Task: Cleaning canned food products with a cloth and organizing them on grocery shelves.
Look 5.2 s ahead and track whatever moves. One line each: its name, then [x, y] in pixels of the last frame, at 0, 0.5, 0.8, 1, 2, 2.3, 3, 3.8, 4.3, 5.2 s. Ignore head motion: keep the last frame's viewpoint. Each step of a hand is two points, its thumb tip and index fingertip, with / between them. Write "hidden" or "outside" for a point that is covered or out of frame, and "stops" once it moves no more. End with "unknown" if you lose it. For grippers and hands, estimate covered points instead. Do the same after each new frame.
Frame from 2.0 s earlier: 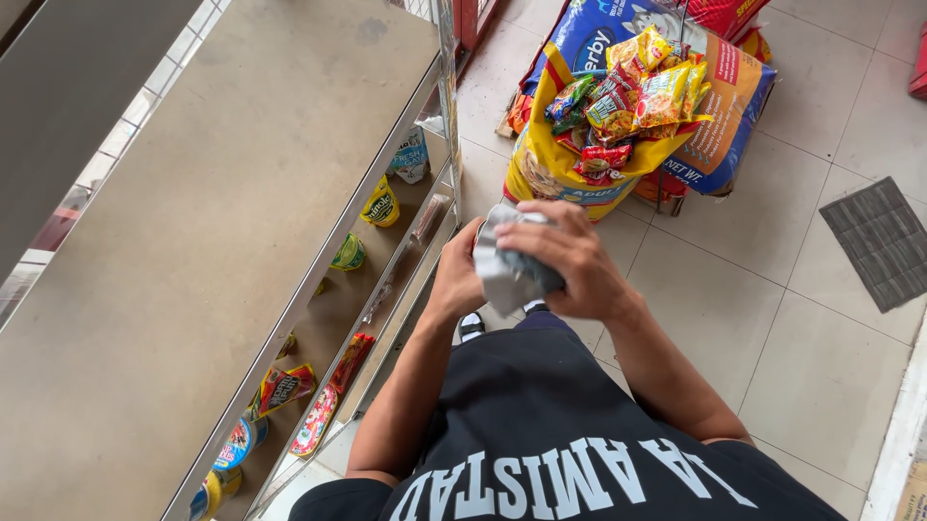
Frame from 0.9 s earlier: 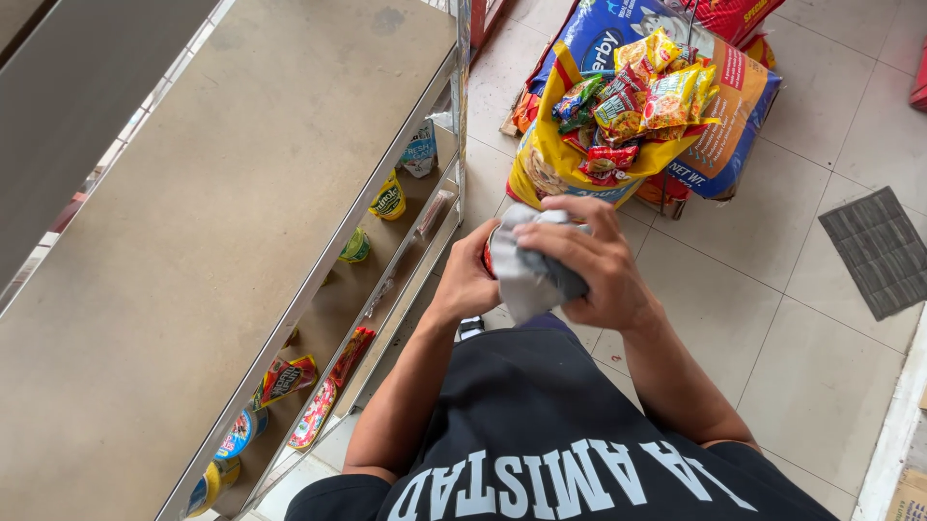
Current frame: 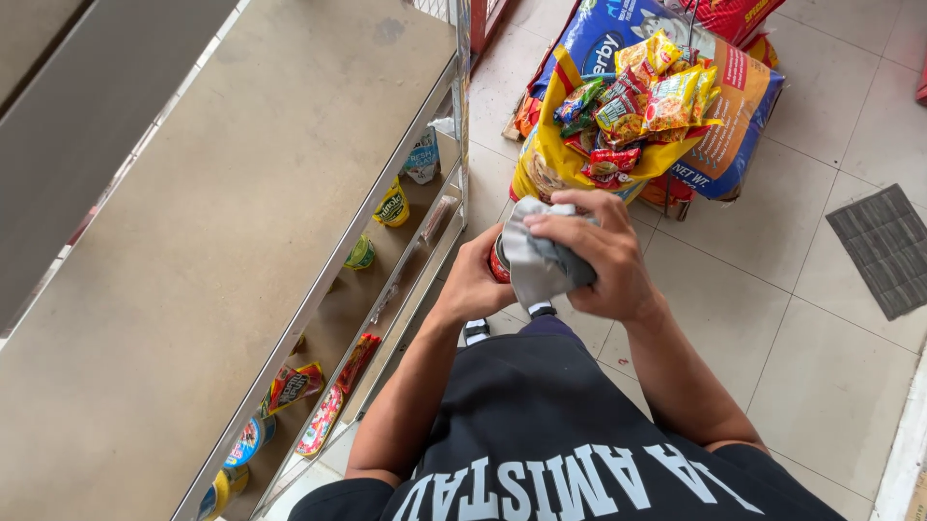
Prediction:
gray cleaning cloth: [543, 255] [532, 267] [525, 274] [531, 261] [533, 277] [536, 275] [554, 266] [567, 233] [636, 188] [696, 168]
yellow and red food can: [505, 258] [499, 259] [499, 260] [499, 260] [497, 256] [498, 259] [506, 253] [528, 234] [584, 190] [624, 179]
left hand: [545, 286]/[532, 252] [543, 285]/[528, 254] [538, 281]/[525, 250] [541, 282]/[531, 249] [540, 286]/[525, 256] [535, 289]/[526, 255] [542, 287]/[532, 248] [562, 261]/[553, 217] [627, 207]/[611, 175] [665, 187]/[641, 159]
right hand: [560, 258]/[519, 237] [558, 261]/[519, 242] [552, 268]/[511, 249] [556, 265]/[515, 240] [557, 273]/[517, 254] [551, 269]/[517, 253] [569, 270]/[537, 244] [578, 231]/[555, 212] [635, 189]/[625, 169] [695, 175]/[670, 157]

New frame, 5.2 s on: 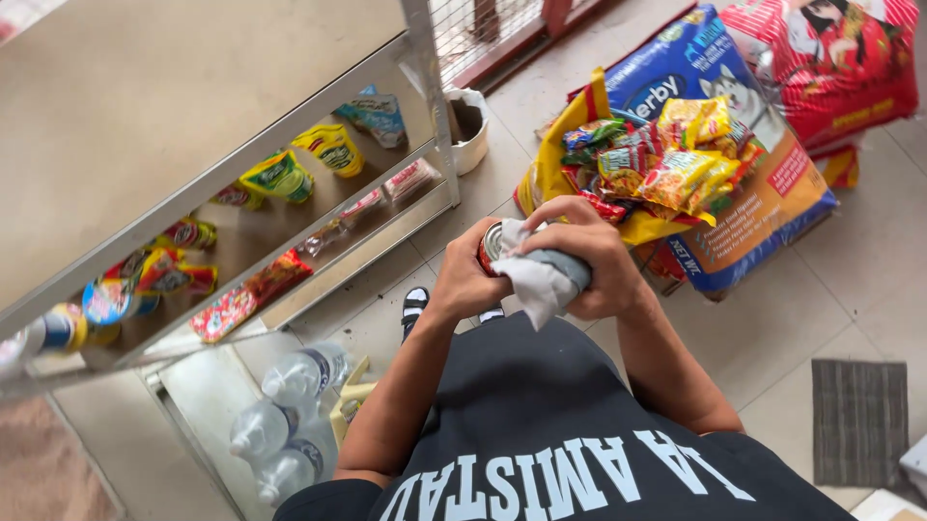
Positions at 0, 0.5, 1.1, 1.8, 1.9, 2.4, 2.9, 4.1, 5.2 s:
gray cleaning cloth: [543, 275] [540, 257] [503, 274] [529, 277] [530, 262] [541, 288] [539, 263] [521, 272] [525, 276]
yellow and red food can: [495, 249] [482, 248] [481, 246] [481, 244] [483, 250] [483, 248] [480, 248] [480, 258] [472, 251]
left hand: [530, 277]/[523, 237] [505, 276]/[498, 226] [504, 268]/[495, 229] [514, 274]/[505, 230] [513, 279]/[505, 235] [509, 279]/[506, 233] [505, 280]/[503, 236] [501, 279]/[492, 233] [497, 279]/[484, 233]
right hand: [546, 281]/[518, 250] [534, 258]/[507, 230] [495, 277]/[479, 247] [524, 291]/[494, 253] [531, 277]/[500, 241] [529, 299]/[503, 258] [534, 272]/[511, 237] [505, 275]/[498, 254] [501, 285]/[495, 258]

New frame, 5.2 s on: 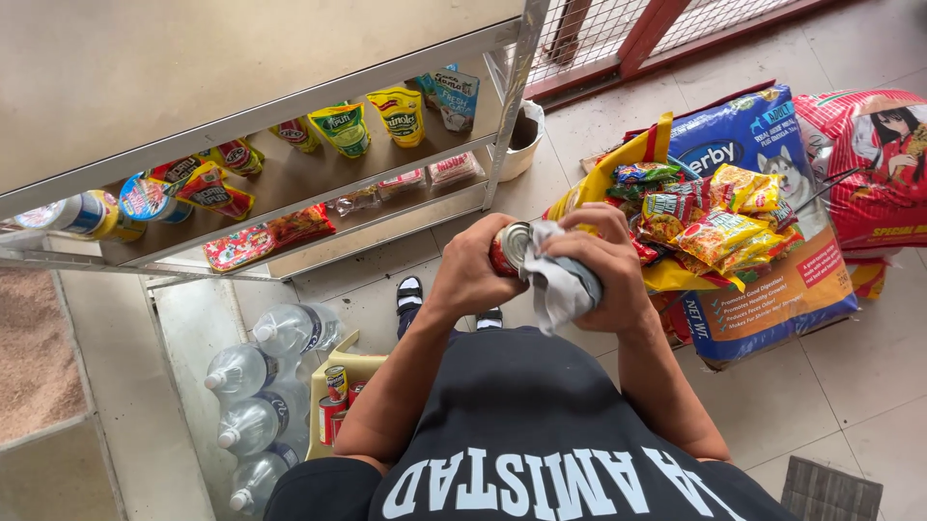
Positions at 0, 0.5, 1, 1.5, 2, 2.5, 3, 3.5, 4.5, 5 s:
gray cleaning cloth: [562, 282] [556, 270] [558, 277] [565, 280] [549, 265] [502, 247] [471, 246] [515, 229] [515, 250] [512, 246]
yellow and red food can: [511, 249] [513, 238] [511, 244] [515, 246] [493, 237] [451, 241] [433, 244] [443, 221] [477, 200] [466, 203]
left hand: [528, 282]/[528, 235] [535, 274]/[537, 228] [533, 277]/[534, 234] [538, 279]/[535, 241] [517, 267]/[509, 225] [477, 268]/[461, 226] [463, 268]/[444, 227] [449, 213]/[438, 200] [453, 197]/[485, 196] [445, 198]/[471, 194]
right hand: [537, 285]/[538, 258] [532, 275]/[533, 235] [530, 294]/[526, 247] [538, 290]/[533, 254] [533, 292]/[517, 242] [501, 264]/[469, 235] [475, 274]/[437, 235] [506, 245]/[499, 220] [509, 256]/[503, 203] [498, 244]/[497, 196]

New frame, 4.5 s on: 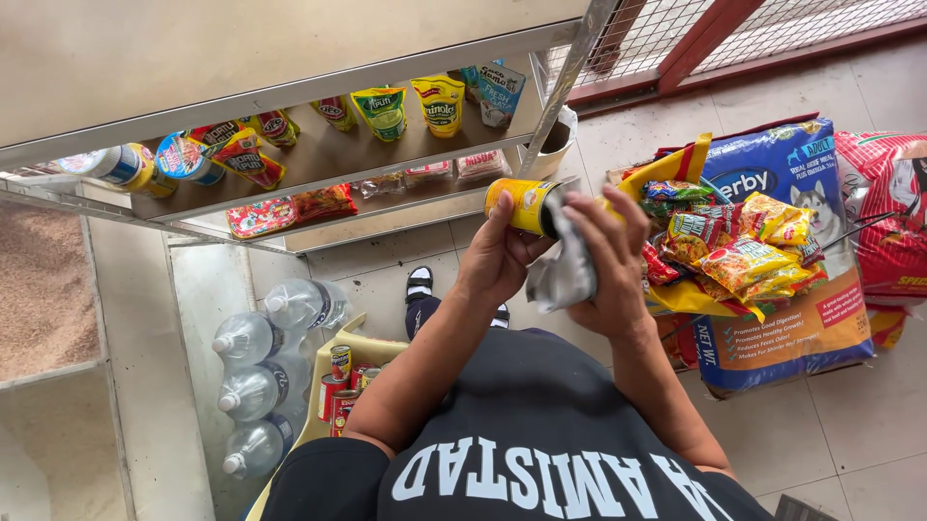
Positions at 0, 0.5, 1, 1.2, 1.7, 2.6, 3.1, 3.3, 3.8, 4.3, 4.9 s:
gray cleaning cloth: [563, 260] [562, 256] [550, 258] [559, 255] [575, 250] [555, 278] [566, 259] [558, 263] [549, 266] [561, 258] [557, 256]
right hand: [556, 265]/[558, 213] [548, 252]/[553, 205] [544, 258]/[543, 209] [547, 257]/[549, 213] [564, 251]/[569, 206] [548, 276]/[544, 233] [556, 254]/[558, 207] [549, 266]/[552, 210] [543, 265]/[539, 220] [540, 248]/[560, 199] [545, 257]/[544, 211]

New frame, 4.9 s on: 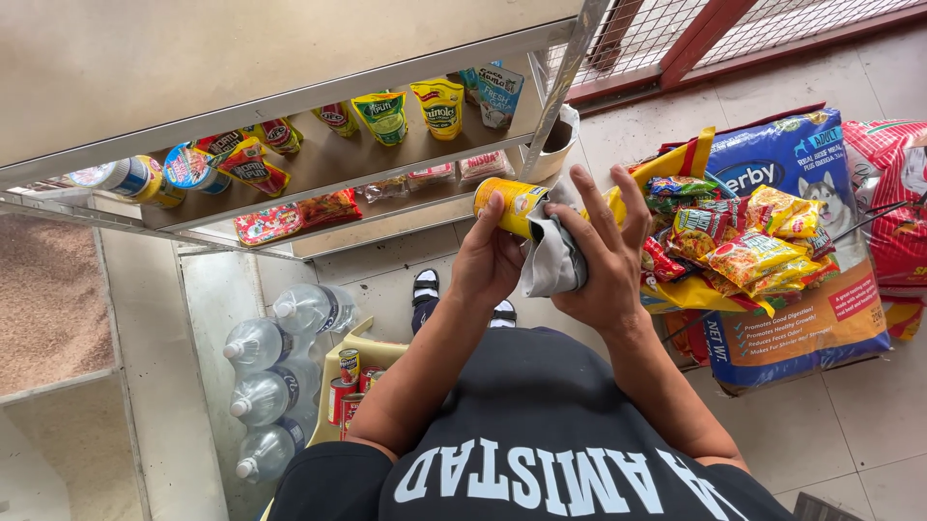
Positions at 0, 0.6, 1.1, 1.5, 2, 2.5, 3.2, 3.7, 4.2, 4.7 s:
gray cleaning cloth: [553, 250] [545, 258] [554, 213] [526, 180] [464, 139] [409, 150] [402, 173] [437, 160] [464, 183] [497, 209]
yellow and red food can: [511, 207] [501, 207] [520, 221] [480, 204] [436, 162] [412, 146] [405, 161] [407, 175] [441, 187] [473, 204]
left hand: [490, 199]/[519, 200] [488, 210]/[499, 197] [520, 233]/[526, 216] [459, 186]/[493, 207] [423, 147]/[450, 157] [397, 132]/[433, 138] [388, 133]/[429, 163] [395, 163]/[426, 162] [415, 162]/[436, 161] [461, 193]/[466, 184]
right hand: [542, 252]/[539, 206] [538, 249]/[534, 204] [530, 222]/[542, 161] [500, 177]/[530, 142] [433, 144]/[469, 103] [359, 194]/[424, 92] [365, 191]/[421, 122] [419, 153]/[446, 131] [427, 221]/[490, 121] [463, 239]/[490, 166]

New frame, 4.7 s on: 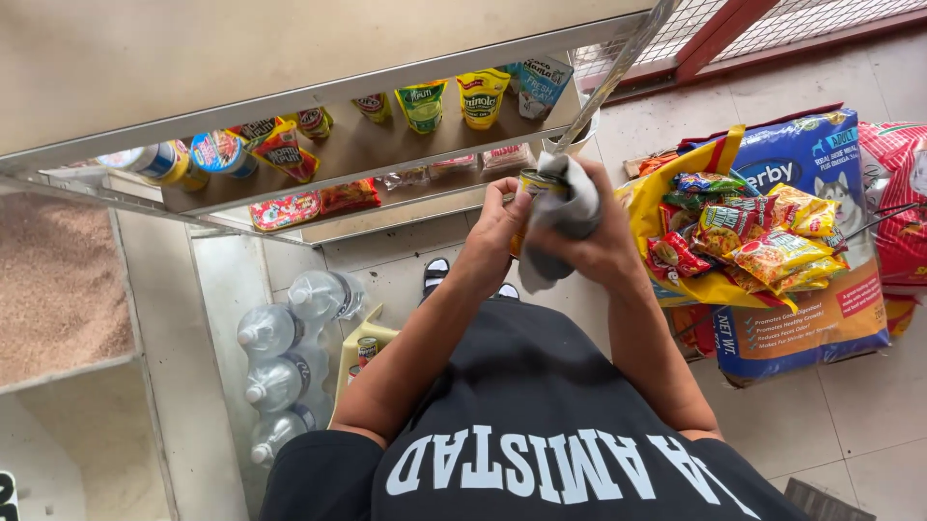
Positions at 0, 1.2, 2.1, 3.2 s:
gray cleaning cloth: [561, 214] [575, 220] [535, 146] [516, 142]
yellow and red food can: [530, 207] [552, 204] [489, 158] [475, 170]
left hand: [520, 195]/[522, 185] [560, 192]/[562, 188] [469, 109]/[511, 147] [478, 130]/[498, 149]
right hand: [523, 244]/[555, 169] [535, 249]/[576, 162] [505, 177]/[569, 110] [496, 131]/[515, 126]

